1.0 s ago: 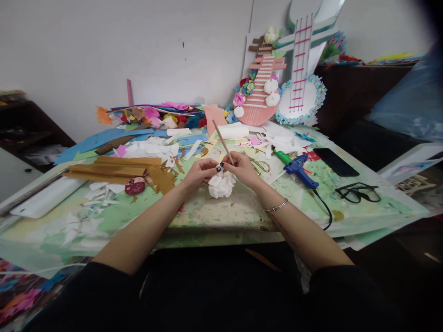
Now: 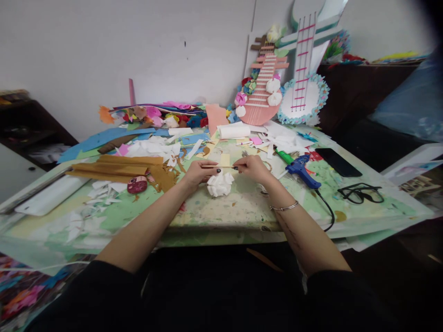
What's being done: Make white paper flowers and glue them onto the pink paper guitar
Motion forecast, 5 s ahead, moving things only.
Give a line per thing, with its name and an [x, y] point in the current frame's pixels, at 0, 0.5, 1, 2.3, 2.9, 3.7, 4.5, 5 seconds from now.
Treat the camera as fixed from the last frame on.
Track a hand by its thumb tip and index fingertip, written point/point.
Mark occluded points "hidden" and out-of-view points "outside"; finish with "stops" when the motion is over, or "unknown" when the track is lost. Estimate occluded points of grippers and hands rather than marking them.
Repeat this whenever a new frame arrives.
white paper flower: [220, 184] [219, 182] [217, 181] [216, 180] [214, 177] [211, 178] [212, 179] [215, 177]
thin wooden stick: [226, 167] [222, 165] [221, 165] [221, 163] [219, 163] [218, 163] stops
left hand: [222, 172]/[218, 165] [214, 160]/[213, 164] [215, 162]/[212, 164] [216, 162]/[215, 164] [217, 162]/[216, 161] [215, 160]/[216, 160] [218, 165]/[217, 161] [219, 165]/[218, 163]
right hand: [239, 167]/[233, 170] [235, 165]/[229, 167] [232, 163]/[226, 164] [232, 160]/[228, 162] [229, 163]/[228, 166] [227, 163]/[228, 168] [231, 167]/[216, 162] [232, 166]/[218, 162]

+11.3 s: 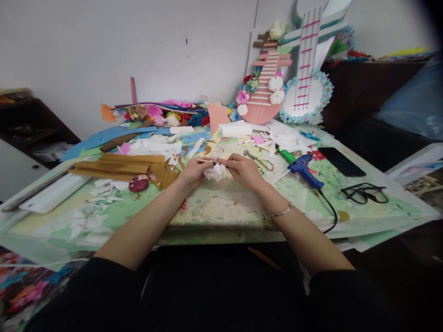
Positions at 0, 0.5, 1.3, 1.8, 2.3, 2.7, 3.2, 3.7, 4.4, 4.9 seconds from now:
thin wooden stick: [217, 161] [218, 162] [218, 163] [218, 163] [218, 163] [218, 163] [218, 164] [219, 163] [222, 164] [226, 164]
right hand: [230, 166]/[217, 159] [229, 166]/[217, 160] [229, 165]/[221, 162] [229, 166]/[221, 164] [229, 166]/[221, 165] [230, 167]/[221, 167] [230, 169]/[224, 172] [233, 164]/[228, 165] [241, 164]/[234, 167] [242, 162]/[242, 167]

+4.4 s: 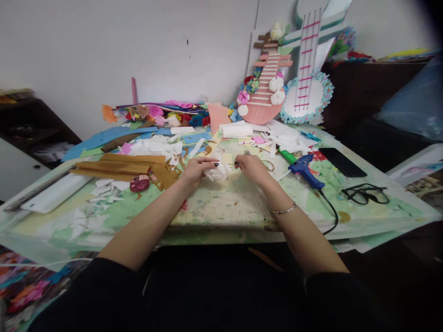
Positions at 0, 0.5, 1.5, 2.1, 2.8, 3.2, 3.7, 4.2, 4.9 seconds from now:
thin wooden stick: [223, 164] [227, 164] [228, 165] [227, 165] [229, 166] [232, 166] [244, 150] [225, 158] [221, 161]
left hand: [219, 166]/[218, 162] [218, 165]/[217, 161] [218, 167]/[217, 162] [218, 167]/[217, 162] [218, 168]/[218, 162] [218, 167]/[218, 162] [217, 166]/[216, 161] [222, 171]/[223, 167] [221, 165]/[225, 167]
right hand: [242, 165]/[235, 167] [243, 162]/[243, 167] [236, 167]/[238, 166] [236, 167]/[238, 167] [237, 167]/[240, 171] [243, 167]/[241, 172] [260, 158]/[251, 156] [239, 162]/[231, 157] [239, 165]/[226, 160]

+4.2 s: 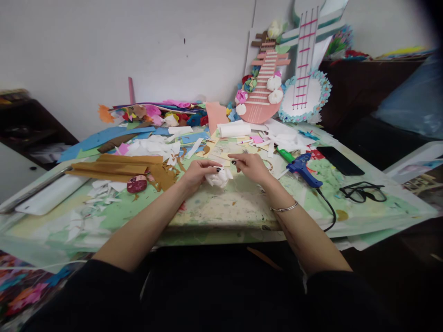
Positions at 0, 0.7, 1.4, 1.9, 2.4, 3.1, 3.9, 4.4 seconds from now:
left hand: [220, 171]/[221, 166] [219, 165]/[223, 167] [218, 160]/[216, 161] [220, 163]/[217, 159] unknown
right hand: [237, 162]/[229, 157] [237, 164]/[224, 159] [228, 168]/[214, 161] [231, 167]/[217, 164] [231, 166]/[222, 168] [235, 166]/[227, 166] [233, 165]/[226, 166] [229, 166]/[220, 165]

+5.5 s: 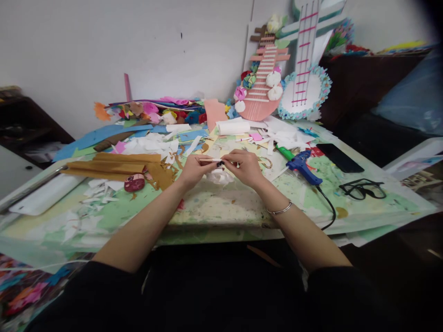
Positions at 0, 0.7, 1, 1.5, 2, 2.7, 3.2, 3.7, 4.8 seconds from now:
white paper flower: [220, 175] [219, 175] [218, 175] [219, 175] [219, 175] [221, 173] [223, 163] [223, 159] [220, 157]
thin wooden stick: [218, 160] [218, 162] [217, 161] [218, 163] [219, 163] [223, 162] [224, 152] [225, 149] hidden
left hand: [221, 165]/[220, 164] [221, 166]/[220, 165] [220, 163]/[219, 162] [220, 166]/[219, 163] [218, 165]/[217, 167] [221, 164]/[220, 167] [222, 155]/[222, 158] stops
right hand: [224, 160]/[220, 163] [223, 161]/[220, 161] [224, 161]/[219, 161] [226, 163]/[217, 163] [224, 163]/[216, 163] [229, 163]/[218, 163] [231, 154]/[221, 156] [231, 152]/[220, 153] [228, 154]/[222, 152]

